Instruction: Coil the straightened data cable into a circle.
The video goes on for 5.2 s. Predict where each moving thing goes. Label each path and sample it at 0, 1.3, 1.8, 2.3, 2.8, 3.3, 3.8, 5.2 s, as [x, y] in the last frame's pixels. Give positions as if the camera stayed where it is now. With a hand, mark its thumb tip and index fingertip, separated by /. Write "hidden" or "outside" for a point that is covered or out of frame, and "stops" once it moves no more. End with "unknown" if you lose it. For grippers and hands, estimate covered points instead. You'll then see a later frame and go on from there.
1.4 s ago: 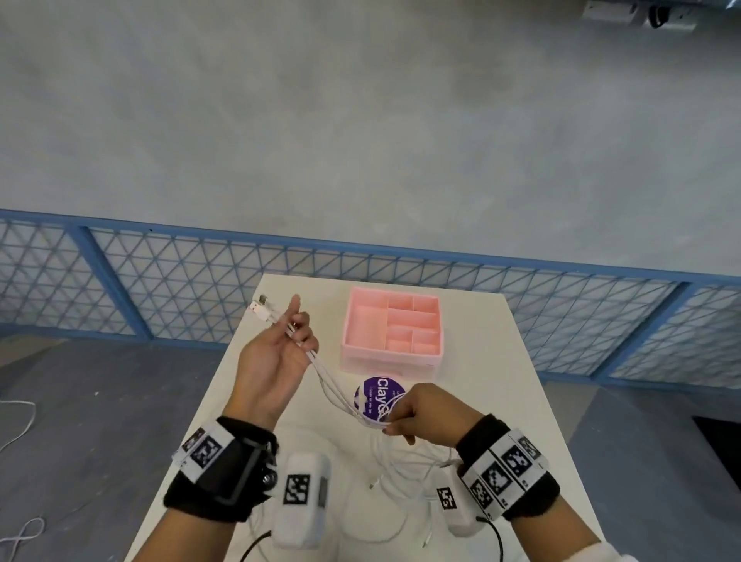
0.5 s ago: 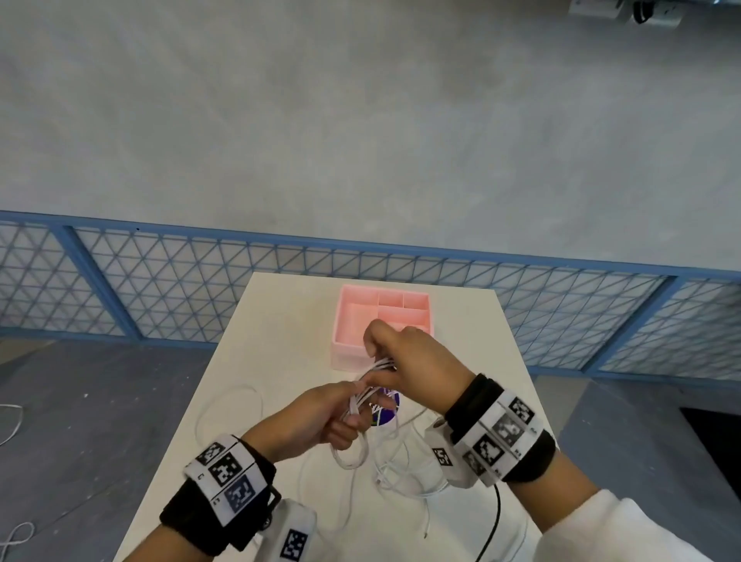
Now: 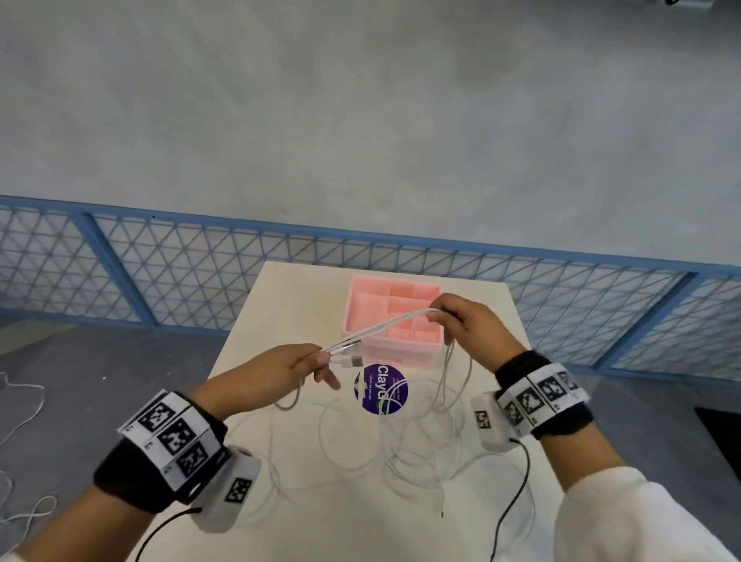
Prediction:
white data cable: [376, 329] [371, 342] [361, 337] [304, 331] [341, 335] [339, 352] [339, 378] [358, 375]
left hand: [331, 351]/[319, 382] [364, 337]/[375, 359] [365, 338]/[384, 360] [291, 304]/[302, 318] [347, 312]/[354, 337] [371, 336]/[361, 351] [360, 372]/[348, 392] [372, 352]/[388, 377]
right hand: [428, 313]/[429, 324] [382, 348]/[375, 332] [364, 384]/[374, 326] [418, 351]/[406, 342] [347, 369]/[338, 367] [371, 370]/[380, 365] [405, 327]/[409, 346] [357, 371]/[360, 328]

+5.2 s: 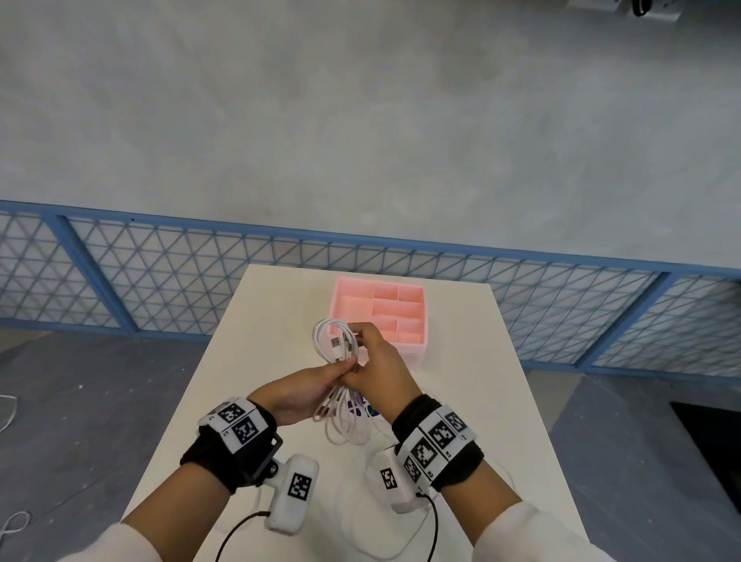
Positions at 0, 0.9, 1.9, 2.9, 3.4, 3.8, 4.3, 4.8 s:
white data cable: [340, 378] [287, 338] [352, 385] [330, 382] [348, 371] [350, 373] [301, 335] [325, 337]
left hand: [354, 354]/[371, 379] [280, 306]/[291, 323] [386, 356]/[380, 384] [361, 363]/[357, 390] [346, 328]/[382, 339] [353, 326]/[385, 353] [293, 297]/[309, 324] [343, 317]/[344, 342]
right hand: [338, 374]/[342, 331] [397, 378]/[395, 386] [368, 373]/[376, 361] [410, 328]/[417, 339] [347, 352]/[341, 315] [352, 364]/[342, 362] [400, 372]/[403, 384] [340, 385]/[336, 385]

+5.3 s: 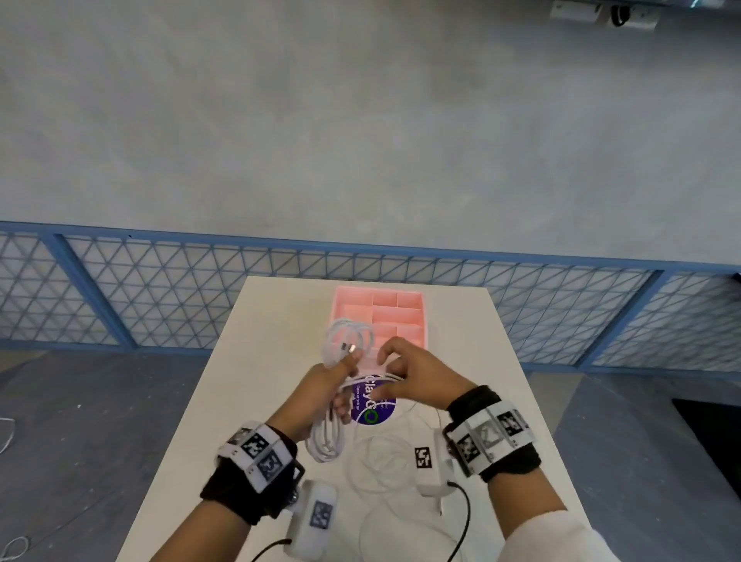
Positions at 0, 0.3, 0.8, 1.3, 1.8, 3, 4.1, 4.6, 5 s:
white data cable: [337, 388] [308, 377] [290, 381] [332, 388] [340, 387] [342, 370] [288, 382] [323, 372] [268, 334]
left hand: [357, 347]/[358, 379] [350, 351]/[332, 375] [320, 369]/[303, 381] [350, 347]/[350, 384] [358, 352]/[368, 377] [355, 339]/[361, 359] [314, 348]/[305, 377] [343, 337]/[345, 365] [282, 307]/[286, 318]
right hand: [369, 396]/[383, 369] [400, 357]/[418, 372] [409, 398]/[404, 419] [358, 359]/[350, 359] [353, 387]/[362, 349] [346, 382]/[372, 355] [387, 356]/[372, 351] [342, 374]/[331, 363] [386, 382]/[384, 386]

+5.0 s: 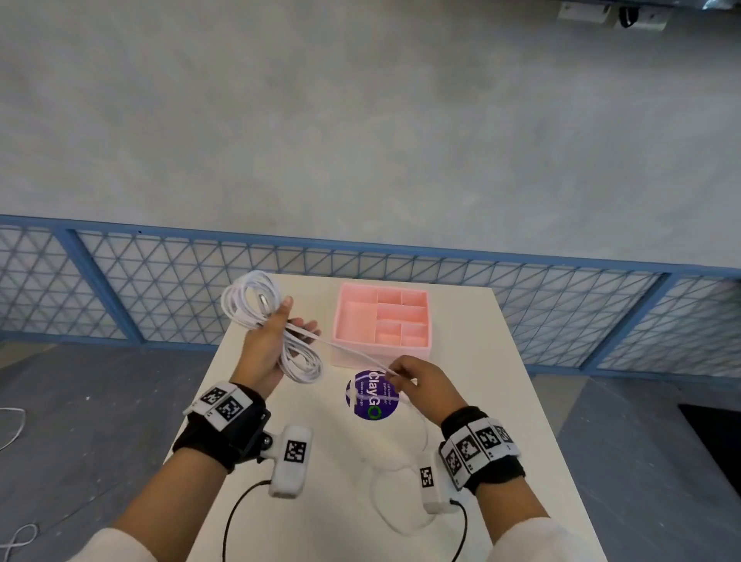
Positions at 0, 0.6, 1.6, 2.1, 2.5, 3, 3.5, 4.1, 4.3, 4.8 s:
white data cable: [276, 327] [244, 311] [318, 365] [291, 380] [327, 372] [254, 318] [298, 340] [279, 324] [292, 326] [341, 362]
left hand: [290, 300]/[293, 311] [256, 280]/[249, 281] [346, 337]/[336, 351] [317, 366]/[298, 388] [348, 347]/[347, 367] [262, 288]/[267, 311] [315, 306]/[317, 334] [292, 297]/[293, 306] [313, 306]/[306, 322] [357, 335]/[363, 350]
right hand: [390, 376]/[388, 380] [370, 398]/[366, 403] [374, 372]/[387, 379] [394, 356]/[400, 367] [347, 363]/[342, 372] [398, 393]/[398, 379] [351, 373]/[364, 328] [360, 402]/[364, 396] [337, 418]/[342, 417] [319, 397]/[350, 359]

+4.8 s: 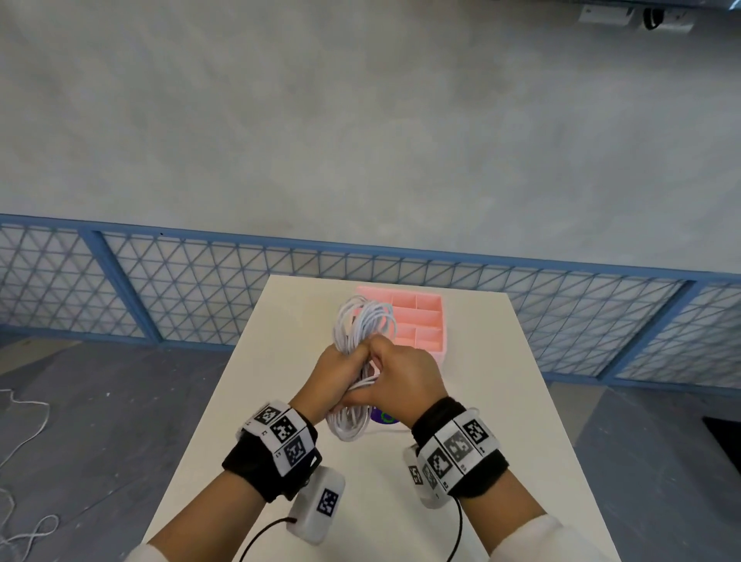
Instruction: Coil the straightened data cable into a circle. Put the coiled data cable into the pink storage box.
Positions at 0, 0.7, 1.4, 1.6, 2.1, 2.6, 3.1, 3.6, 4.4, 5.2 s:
white data cable: [358, 365] [328, 366] [348, 368] [349, 373] [333, 360] [340, 347] [402, 380] [404, 401] [413, 385] [457, 377]
left hand: [374, 338]/[380, 353] [365, 368]/[353, 364] [363, 340]/[377, 352] [362, 342]/[377, 354] [352, 342]/[369, 345] [355, 325]/[355, 329] [414, 380]/[417, 379] [413, 368]/[419, 379] [413, 363]/[431, 375] [396, 361]/[398, 371]
right hand: [336, 399]/[367, 362] [396, 371]/[404, 357] [360, 351]/[342, 328] [353, 357]/[339, 329] [389, 378]/[389, 366] [405, 404]/[385, 402] [418, 419]/[410, 430] [408, 420]/[420, 395] [409, 394]/[409, 388] [451, 388]/[454, 384]

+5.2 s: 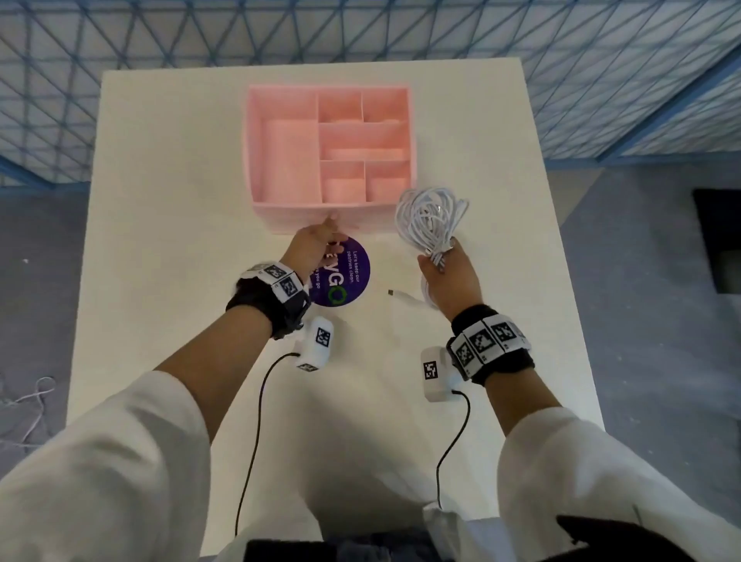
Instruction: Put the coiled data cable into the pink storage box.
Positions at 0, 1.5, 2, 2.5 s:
white data cable: [432, 238] [319, 242] [341, 225] [350, 223]
translucent drawer of the pink storage box: [331, 222] [324, 258] [321, 247] [323, 243]
left hand: [339, 218]/[345, 232] [347, 292]/[357, 297] [343, 268]/[350, 282] [342, 258]/[358, 259]
right hand: [423, 257]/[427, 247] [334, 268]/[342, 219] [355, 235]/[373, 229] [346, 222]/[365, 230]

